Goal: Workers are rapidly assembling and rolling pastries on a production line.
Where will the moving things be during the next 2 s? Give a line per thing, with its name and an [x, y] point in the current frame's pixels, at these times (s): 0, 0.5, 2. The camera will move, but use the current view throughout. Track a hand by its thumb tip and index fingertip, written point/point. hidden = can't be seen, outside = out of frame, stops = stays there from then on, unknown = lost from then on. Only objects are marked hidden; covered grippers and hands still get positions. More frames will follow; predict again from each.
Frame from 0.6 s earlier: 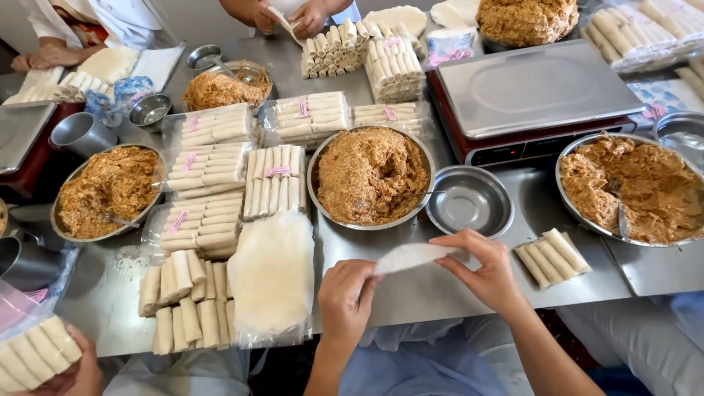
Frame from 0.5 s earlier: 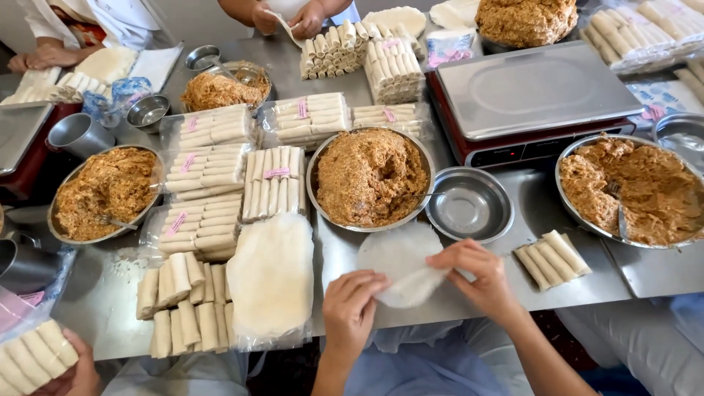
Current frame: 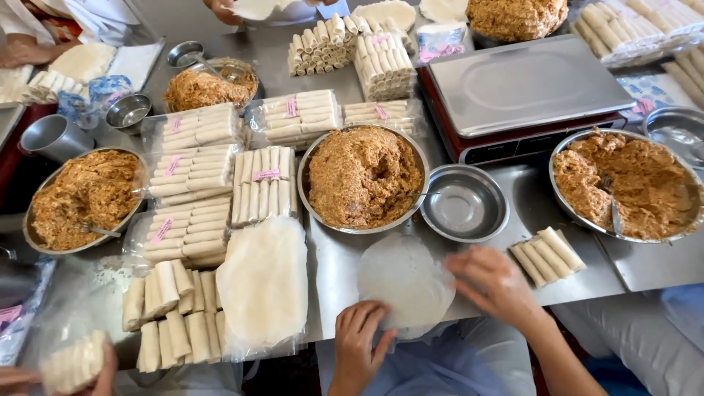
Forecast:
metal spoon: [422, 195] [422, 195] [403, 171]
left hand: [395, 328]/[390, 310] [373, 285]/[370, 268] [366, 286]/[366, 277]
right hand: [450, 284]/[445, 271] [395, 265]/[387, 246] [438, 165]/[438, 164]

